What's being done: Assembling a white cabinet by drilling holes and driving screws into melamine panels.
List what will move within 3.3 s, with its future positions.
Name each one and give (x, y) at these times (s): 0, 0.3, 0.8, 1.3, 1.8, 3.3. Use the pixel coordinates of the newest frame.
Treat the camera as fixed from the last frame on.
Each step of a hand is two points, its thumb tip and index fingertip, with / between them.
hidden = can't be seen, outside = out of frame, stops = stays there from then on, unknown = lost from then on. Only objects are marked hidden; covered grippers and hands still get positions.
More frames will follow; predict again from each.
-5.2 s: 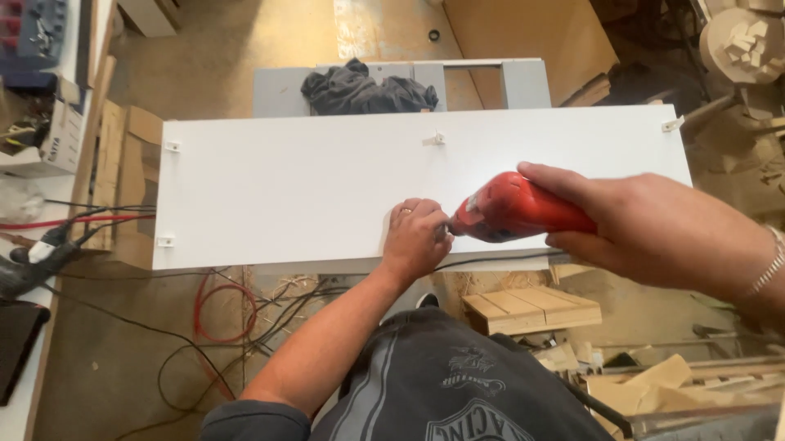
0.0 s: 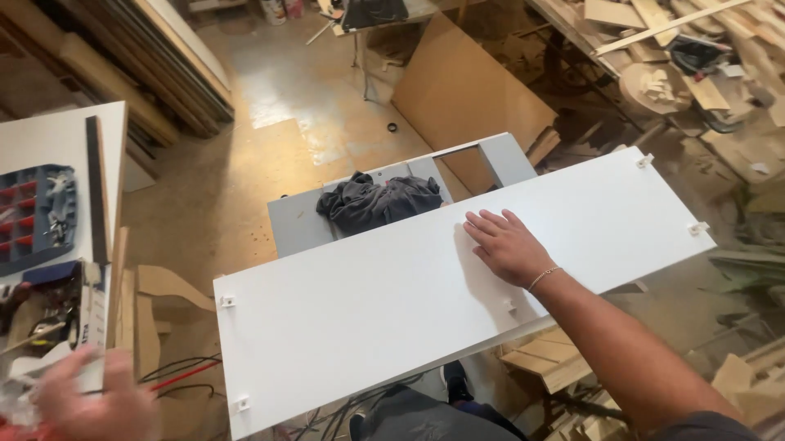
long white melamine panel with brackets: (448, 284) (501, 269) (516, 270) (514, 265) (500, 267) (546, 245)
left hand: (235, 409)/(228, 402) (495, 337)/(490, 314) (551, 309)/(552, 303) (529, 340)/(527, 301) (385, 367)/(394, 339) (400, 192)/(323, 226)
right hand: (474, 251)/(462, 227) (484, 249)/(473, 222) (529, 245)/(524, 203) (529, 197)/(524, 171) (590, 308)/(591, 267) (713, 105)/outside

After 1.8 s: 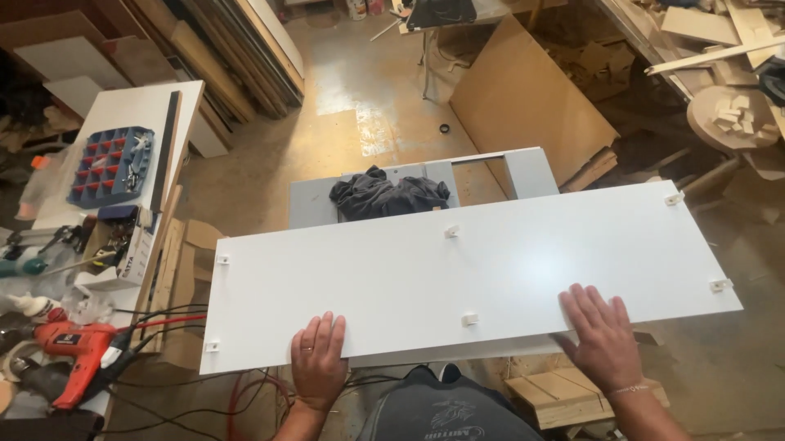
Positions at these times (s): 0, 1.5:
long white melamine panel with brackets: (461, 274) (442, 251)
left hand: (328, 342)/(341, 319) (301, 177)/(238, 197)
right hand: (552, 338)/(561, 295) (663, 134)/(760, 141)

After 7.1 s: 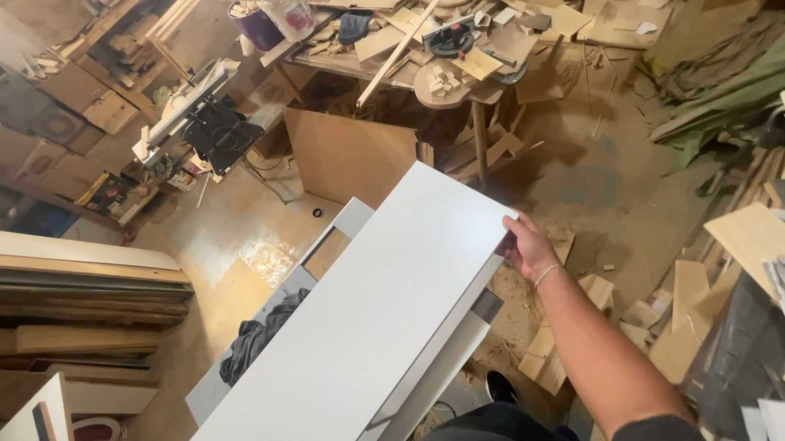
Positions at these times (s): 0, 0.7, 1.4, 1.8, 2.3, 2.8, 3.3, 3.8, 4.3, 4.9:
long white melamine panel with brackets: (350, 325) (399, 285) (395, 290) (394, 294) (396, 295) (394, 300) (396, 292) (387, 300) (339, 354) (347, 338)
right hand: (505, 216)/(504, 210) (505, 219)/(502, 209) (505, 212)/(506, 216) (503, 212)/(501, 217) (501, 210)/(500, 216) (499, 211)/(500, 217) (511, 208)/(517, 208) (504, 215)/(506, 220) (506, 215)/(510, 223) (534, 189)/(534, 191)

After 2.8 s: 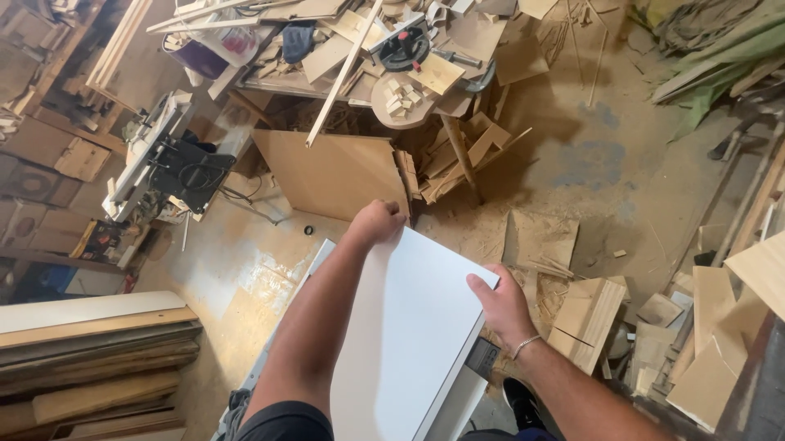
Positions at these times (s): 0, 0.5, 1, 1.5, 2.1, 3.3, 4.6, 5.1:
long white melamine panel with brackets: (365, 390) (364, 386) (358, 391) outside (328, 419) outside outside (323, 440)
left hand: (404, 217)/(399, 218) (395, 208)/(387, 220) (394, 211)/(382, 218) outside outside outside outside outside
right hand: (472, 275)/(475, 276) (483, 275)/(494, 264) (480, 273)/(486, 271) (481, 277)/(489, 279) (519, 212)/(519, 214) (504, 244)/(500, 241) (509, 237)/(508, 233) (513, 222)/(516, 217)

